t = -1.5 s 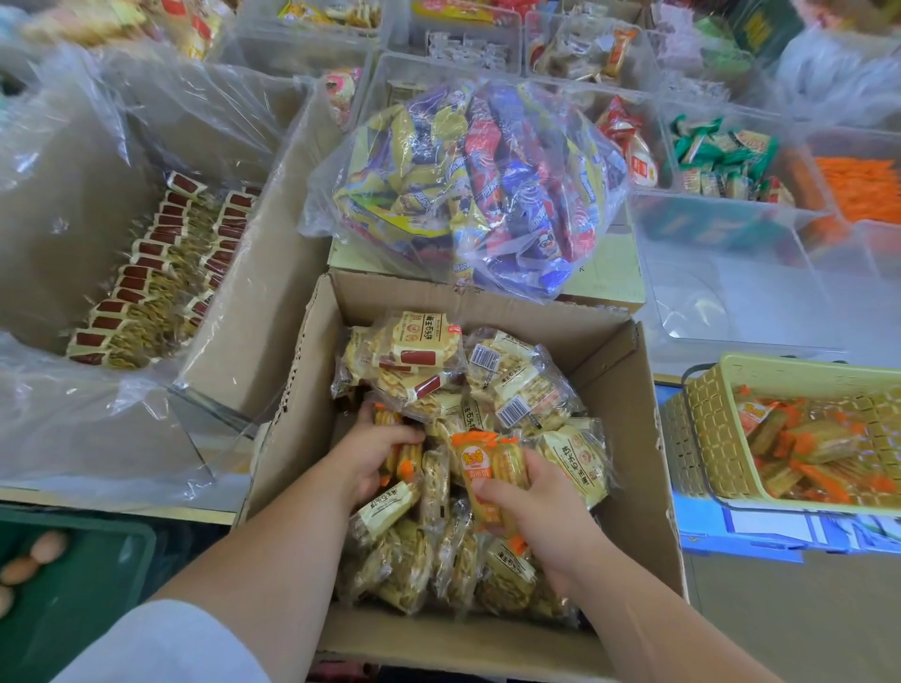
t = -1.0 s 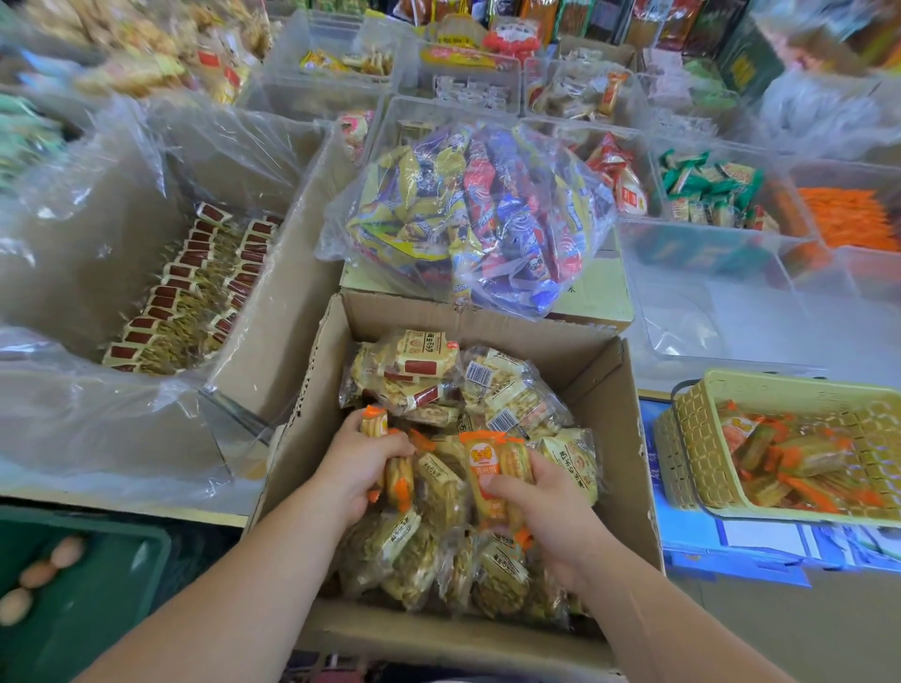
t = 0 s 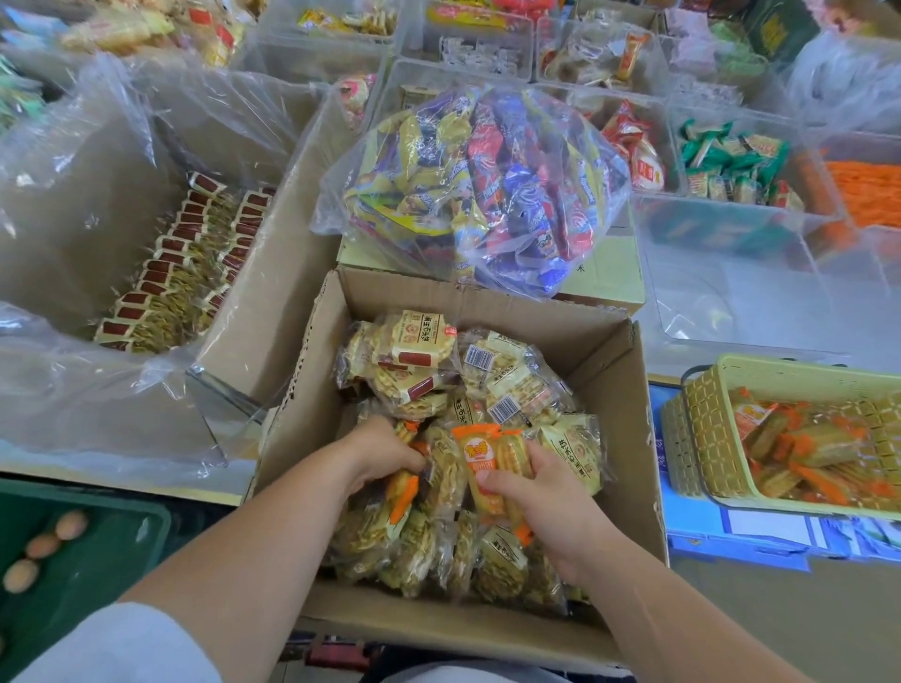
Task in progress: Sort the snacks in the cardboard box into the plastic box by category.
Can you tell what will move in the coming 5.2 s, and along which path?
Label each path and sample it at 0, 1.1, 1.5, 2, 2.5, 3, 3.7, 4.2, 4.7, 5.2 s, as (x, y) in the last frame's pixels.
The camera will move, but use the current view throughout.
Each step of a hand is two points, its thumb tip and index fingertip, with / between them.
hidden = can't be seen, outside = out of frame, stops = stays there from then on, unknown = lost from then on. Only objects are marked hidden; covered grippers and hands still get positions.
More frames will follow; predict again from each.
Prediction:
bunch of orange-ended snack packets: (496, 472) (848, 410) (827, 446) hidden hidden hidden hidden hidden hidden hidden
bunch of orange-ended snack packets: (403, 472) (676, 425) (806, 417) (813, 449) hidden hidden hidden hidden hidden hidden
handful of beige cracker packets: hidden hidden hidden hidden hidden (394, 523) (358, 430) (402, 376) (396, 408) (396, 408)
handful of beige cracker packets: hidden hidden hidden hidden hidden hidden (518, 447) (522, 390) (515, 415) (515, 415)
left hand: (431, 473)/(416, 445) (730, 433)/(643, 405) (811, 413)/(806, 378) (831, 470)/(797, 399) (417, 526)/(364, 465) (397, 571)/(370, 484) (378, 482)/(390, 396) (386, 392)/(359, 378) (402, 552)/(420, 516) (385, 581)/(413, 530)
right hand: (473, 475)/(478, 456) (822, 414)/(822, 403) (834, 467)/(807, 434) (836, 469)/(828, 455) (531, 529)/(511, 506) (392, 551)/(422, 489) (519, 466)/(519, 402) (528, 412)/(563, 352) (507, 506)/(515, 484) (537, 417)/(555, 386)

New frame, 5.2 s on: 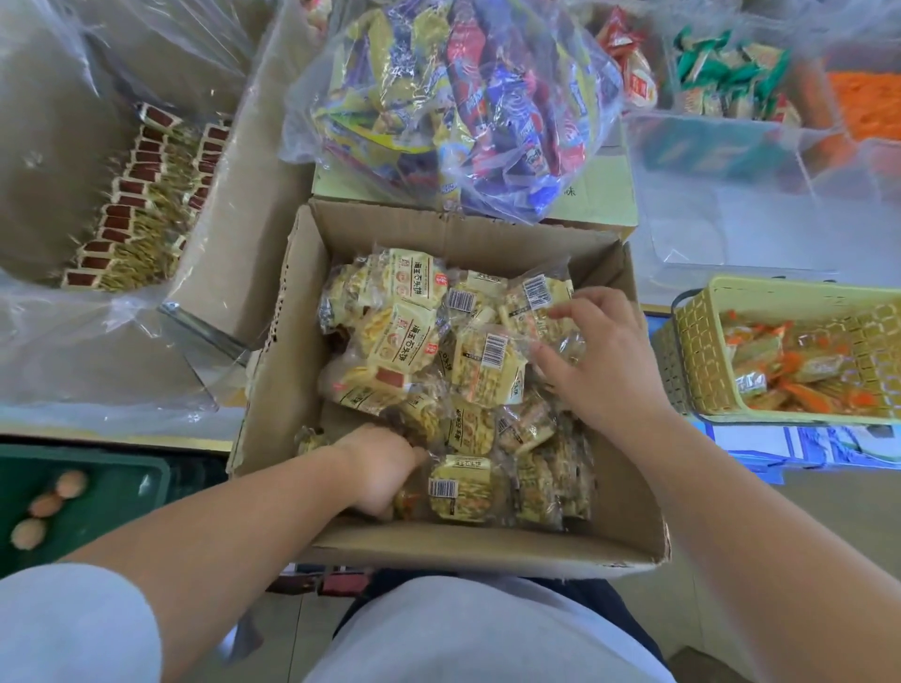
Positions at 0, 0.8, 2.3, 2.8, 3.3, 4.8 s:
single orange-ended snack packet: (410, 496) (337, 260) (367, 373) (371, 327) (883, 304) hidden
left hand: (388, 511)/(412, 464) (359, 288)/(348, 288) (390, 389)/(363, 384) (395, 346)/(385, 341) (774, 318)/(744, 330) (547, 412)/(522, 372)
right hand: (532, 342)/(548, 311) (444, 325)/(479, 285) (402, 352)/(424, 314) (470, 396)/(464, 364) (716, 375)/(692, 356) (589, 424)/(553, 361)

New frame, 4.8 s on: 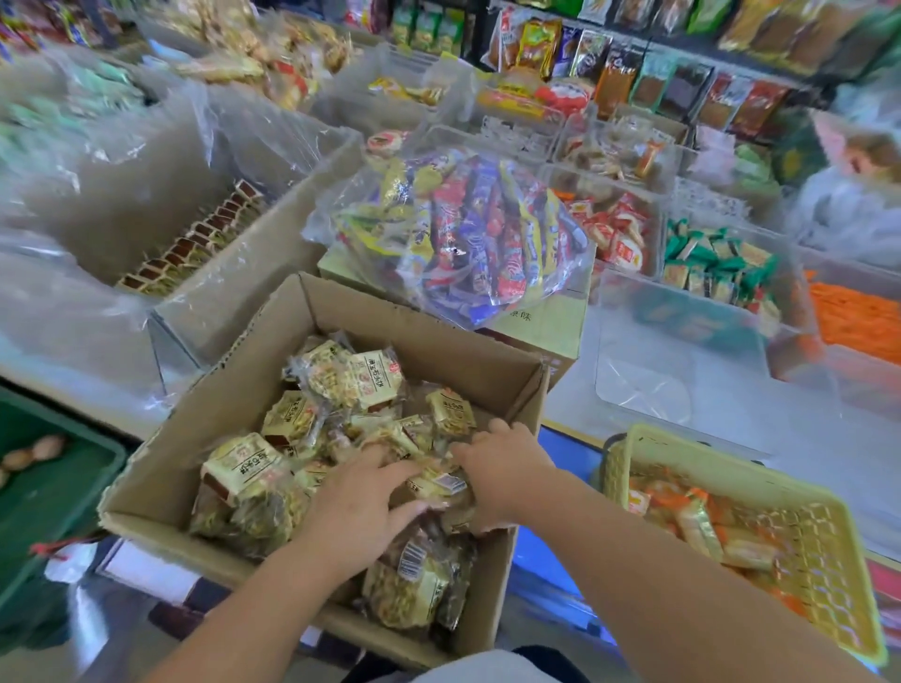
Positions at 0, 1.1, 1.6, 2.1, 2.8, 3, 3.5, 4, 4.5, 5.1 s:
beige round cracker packet: (439, 484) (724, 426) (715, 387) (620, 402) (627, 413) stops
beige round cracker packet: hidden (664, 445) (633, 403) (610, 409) (623, 378) (679, 351) (717, 334) (617, 402) (629, 401) (629, 404)
left hand: (426, 494)/(423, 453) (634, 432)/(649, 416) (597, 385)/(614, 374) (573, 392)/(594, 386) (584, 364)/(608, 351) (630, 346)/(653, 337) (709, 363)/(709, 335) (618, 392)/(582, 369) (631, 388)/(621, 369) (395, 522)/(375, 416)
right hand: (469, 522)/(460, 454) (712, 450)/(685, 415) (729, 391)/(731, 354) (625, 395)/(618, 398) (665, 356)/(645, 369) (698, 375)/(672, 337) (713, 345)/(684, 320) (621, 393)/(608, 386) (628, 389)/(613, 382) (495, 470)/(479, 459)

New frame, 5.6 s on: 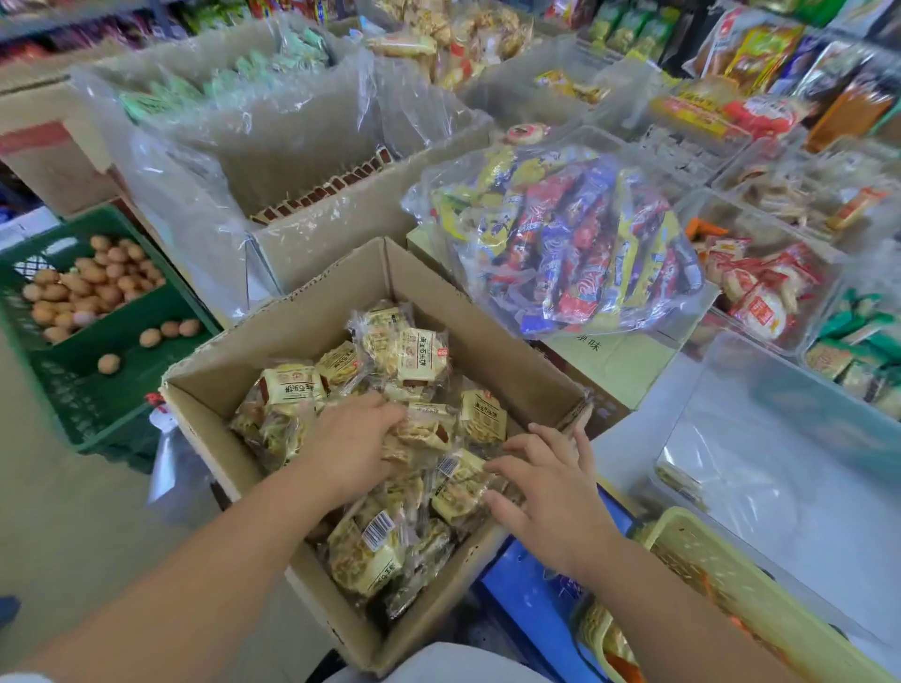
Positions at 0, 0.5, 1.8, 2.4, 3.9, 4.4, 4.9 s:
beige round cracker packet: (422, 427) (568, 475) (678, 473) (691, 481) stops
beige round cracker packet: hidden hidden (636, 458) (646, 459) (669, 464) (693, 465) (693, 465)
left hand: (396, 464)/(406, 425) (506, 482)/(547, 452) (624, 460)/(632, 428) (614, 480)/(678, 477) (690, 491)/(683, 452) (358, 440)/(332, 393) (333, 436)/(354, 395)
right hand: (485, 487)/(481, 467) (566, 587)/(575, 430) (689, 465)/(674, 466) (712, 450)/(697, 438) (672, 447)/(675, 431) (451, 494)/(462, 482) (445, 491)/(469, 482)

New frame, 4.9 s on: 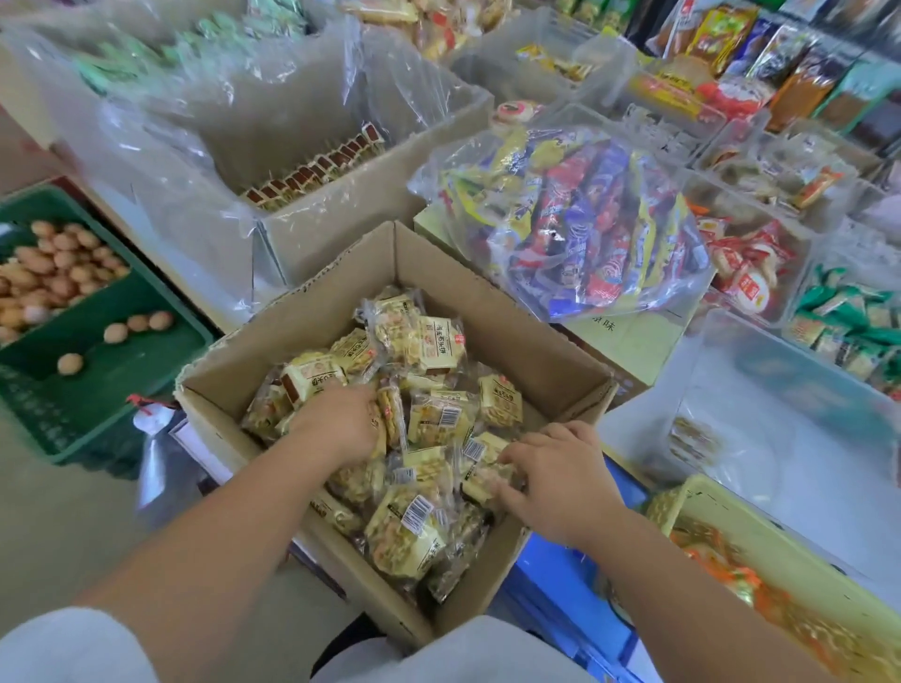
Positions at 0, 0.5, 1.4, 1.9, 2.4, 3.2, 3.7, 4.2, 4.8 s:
beige round cracker packet: hidden hidden (662, 433) (742, 440) (752, 413) (690, 420) (714, 420) (745, 420) (745, 420)
beige round cracker packet: hidden (350, 410) (592, 433) (712, 427) (710, 428) (694, 417) (805, 461) (769, 393) (690, 410)
beige round cracker packet: hidden hidden (607, 506) (732, 494) (719, 474) (706, 467) (692, 451) (680, 437) (675, 426)
left hand: (360, 428)/(375, 386) (354, 434)/(348, 379) (620, 450)/(613, 400) (738, 450)/(741, 402) (730, 441)/(711, 396) (728, 432)/(655, 367) (817, 532)/(816, 426) (676, 421)/(650, 369) (665, 422)/(646, 371)
right hand: (491, 476)/(504, 465) (451, 550)/(378, 522) (708, 460)/(720, 426) (759, 497)/(762, 437) (783, 425)/(777, 407) (714, 426)/(709, 395) (831, 414)/(764, 419) (780, 386)/(779, 371) (702, 411)/(696, 405)

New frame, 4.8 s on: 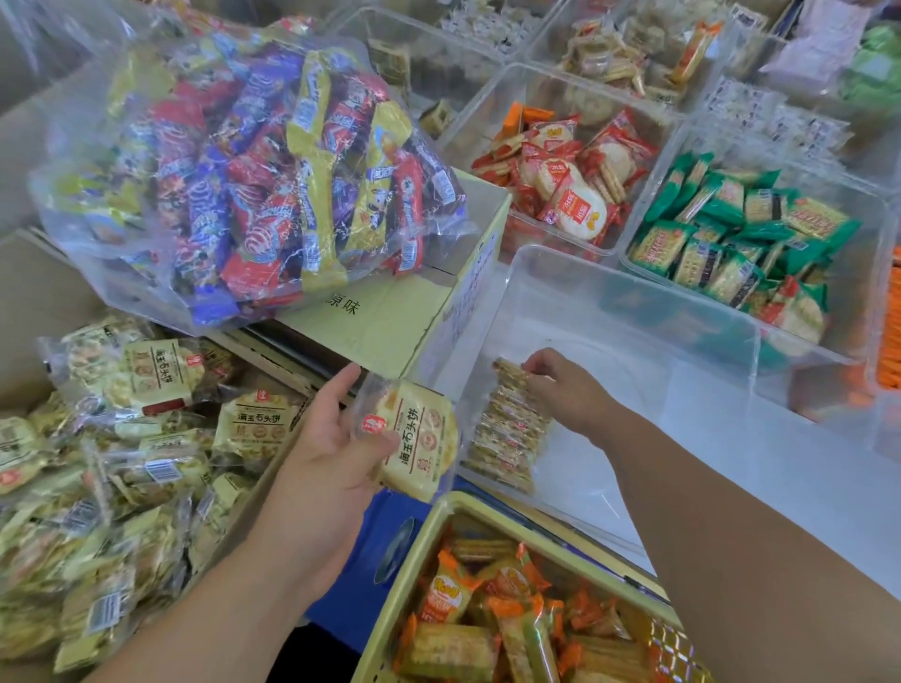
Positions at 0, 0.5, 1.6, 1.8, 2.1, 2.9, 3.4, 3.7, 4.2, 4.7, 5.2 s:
beige round cracker packet: (410, 438) (461, 396) (514, 365) (518, 364) hidden hidden hidden hidden hidden hidden hidden
beige round cracker packet: hidden hidden hidden hidden hidden (117, 597) (117, 597) (119, 585) (135, 546) (130, 533) (275, 508)
beige round cracker packet: hidden hidden hidden hidden hidden hidden (31, 514) (27, 511) (39, 521) outside (51, 566)
left hand: (388, 438)/(369, 368) (425, 386)/(449, 350) (500, 472)/(456, 373) (501, 473)/(459, 372) (461, 475)/(441, 393) (24, 517)/outside (8, 573)/(28, 483) outside/(43, 470) (21, 570)/(34, 500) outside (38, 553)/(27, 489)
right hand: (529, 380)/(523, 373) (529, 404)/(515, 378) (526, 351)/(518, 350) (518, 364)/(523, 346) (491, 368)/(505, 329) (66, 632)/(161, 560) (89, 616)/(168, 548) (18, 621)/(110, 545) (82, 582)/(98, 558) (109, 586)/(54, 567) (255, 570)/(222, 555)

